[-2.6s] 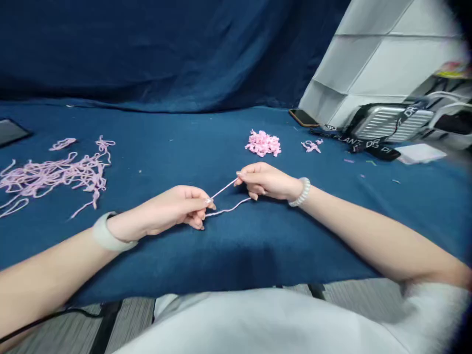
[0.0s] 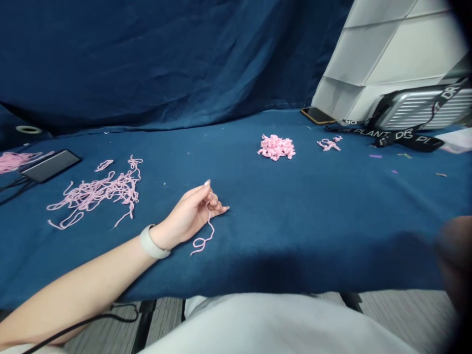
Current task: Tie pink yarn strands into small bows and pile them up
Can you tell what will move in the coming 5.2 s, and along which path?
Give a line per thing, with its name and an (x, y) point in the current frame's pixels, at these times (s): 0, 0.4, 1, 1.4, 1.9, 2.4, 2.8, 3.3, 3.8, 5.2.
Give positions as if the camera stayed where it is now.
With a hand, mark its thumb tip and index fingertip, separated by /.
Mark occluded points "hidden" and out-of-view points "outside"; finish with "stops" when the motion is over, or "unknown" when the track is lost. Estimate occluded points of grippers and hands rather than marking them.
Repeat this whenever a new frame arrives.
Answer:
pink yarn strand: (210, 230) (204, 229) (240, 221) (248, 195) (257, 200) (251, 191) (254, 185) (243, 203) (252, 190) (247, 191)
left hand: (213, 185)/(211, 201) (229, 191)/(232, 194) (226, 191)/(224, 211) (199, 172)/(195, 193) (186, 165)/(192, 191) (213, 189)/(218, 179) (215, 189)/(218, 185) (222, 197)/(224, 202) (217, 192)/(218, 197) (206, 168)/(211, 170)

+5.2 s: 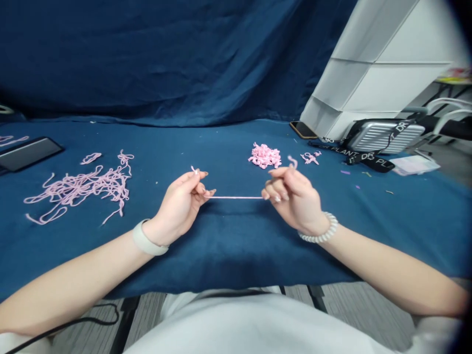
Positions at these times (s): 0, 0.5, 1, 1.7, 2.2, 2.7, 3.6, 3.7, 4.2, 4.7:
pink yarn strand: (237, 198) (233, 217) (237, 213) (232, 210) (232, 209) (229, 212) (227, 214) (227, 215) (227, 213) (232, 207)
left hand: (202, 174)/(206, 175) (212, 189)/(215, 196) (213, 190)/(216, 187) (231, 190)/(232, 192) (233, 196)/(233, 196) (236, 198)/(236, 200) (237, 202)/(240, 210) (238, 204)/(240, 213) (237, 198)/(239, 210) (234, 198)/(231, 202)
right hand: (284, 170)/(276, 177) (273, 180)/(264, 190) (261, 193)/(258, 181) (232, 187)/(236, 190) (237, 188)/(241, 194) (233, 192)/(231, 185) (230, 203)/(229, 175) (230, 205)/(227, 177) (225, 204)/(225, 181) (236, 193)/(228, 188)

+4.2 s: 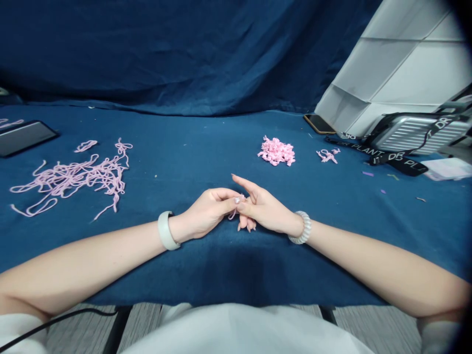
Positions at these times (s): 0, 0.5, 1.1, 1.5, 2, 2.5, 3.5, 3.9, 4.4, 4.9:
pink yarn strand: (233, 214) (239, 208) (234, 213) (237, 211) (239, 210) (239, 210) (238, 210) (239, 210) (243, 209) (231, 210)
left hand: (246, 198)/(248, 212) (242, 198)/(238, 203) (244, 199)/(243, 206) (244, 198)/(243, 204) (247, 199)/(246, 205) (244, 198)/(241, 204) (244, 197)/(241, 204) (246, 196)/(246, 201) (243, 191)/(243, 199) (243, 189)/(243, 199)
right hand: (232, 204)/(231, 177) (245, 192)/(235, 186) (240, 202)/(236, 200) (242, 197)/(240, 197) (243, 188)/(243, 194) (246, 186)/(237, 187) (240, 194)/(235, 194) (239, 190)/(240, 196) (240, 186)/(240, 191) (243, 183)/(243, 191)

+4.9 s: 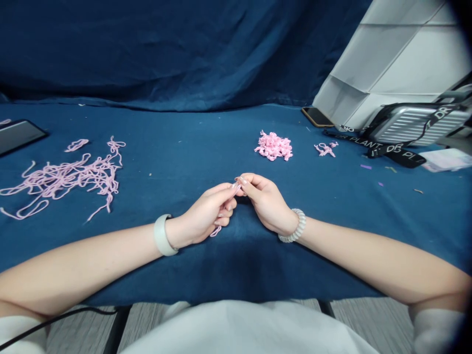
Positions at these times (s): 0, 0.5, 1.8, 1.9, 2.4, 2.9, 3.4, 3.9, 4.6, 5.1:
pink yarn strand: (227, 206) (233, 196) (238, 202) (238, 203) (236, 202) (236, 198) (233, 200) stops
left hand: (238, 185)/(239, 195) (236, 192)/(239, 202) (239, 203)/(238, 216) (239, 203)/(238, 215) (237, 203)/(237, 213) (236, 199)/(237, 210) (237, 198)/(236, 210) (238, 199)/(239, 209) (237, 202)/(240, 213) (239, 202)/(241, 213)
right hand: (239, 179)/(239, 187) (243, 179)/(240, 184) (239, 191)/(238, 197) (239, 191)/(238, 196) (237, 188)/(239, 194) (246, 193)/(233, 188) (238, 198)/(238, 197) (236, 198)/(235, 196) (236, 197)/(242, 197) (237, 198)/(244, 197)

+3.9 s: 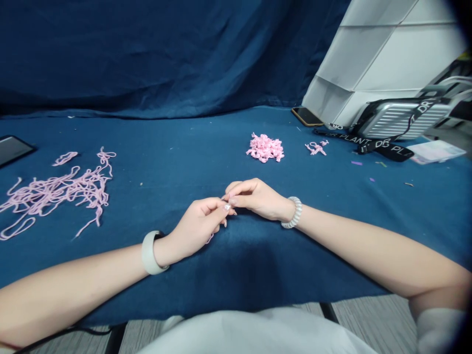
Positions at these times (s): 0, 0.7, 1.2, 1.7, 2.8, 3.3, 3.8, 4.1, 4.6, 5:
pink yarn strand: (227, 206) (229, 208) (229, 207) (229, 208) (229, 204) (232, 200) (230, 204) (230, 206) (238, 207) (232, 208)
left hand: (230, 204)/(233, 215) (230, 208)/(234, 218) (232, 207)/(235, 219) (231, 208)/(235, 219) (232, 204)/(233, 215) (230, 200)/(233, 213) (224, 201)/(229, 212) (224, 197)/(228, 208) (229, 197)/(230, 206) (224, 188)/(222, 205)
right hand: (228, 203)/(227, 202) (228, 203)/(234, 202) (228, 204)/(235, 202) (228, 203)/(237, 203) (227, 195)/(231, 200) (240, 174)/(247, 180) (232, 183)/(240, 188) (229, 188)/(238, 191) (227, 185)/(237, 192) (229, 183)/(239, 190)

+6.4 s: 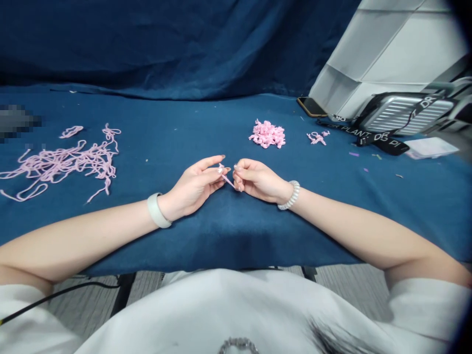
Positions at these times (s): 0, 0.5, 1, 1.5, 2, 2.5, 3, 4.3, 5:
pink yarn strand: (227, 180) (227, 180) (224, 175) (224, 176) (228, 178) (232, 170) (230, 168) (223, 179) (227, 178)
left hand: (224, 171)/(225, 159) (224, 170)/(225, 165) (219, 161)/(217, 152) (217, 160)/(214, 166) (222, 166)/(219, 172) (222, 178)/(221, 175) (220, 169)/(217, 172) (219, 187)/(212, 192) (226, 179)/(225, 180)
right hand: (234, 170)/(242, 175) (234, 172)/(242, 176) (233, 173)/(239, 176) (232, 176)/(239, 178) (238, 163)/(247, 168) (250, 152)/(256, 158) (246, 153)/(252, 161) (230, 173)/(233, 179) (229, 176)/(233, 180)

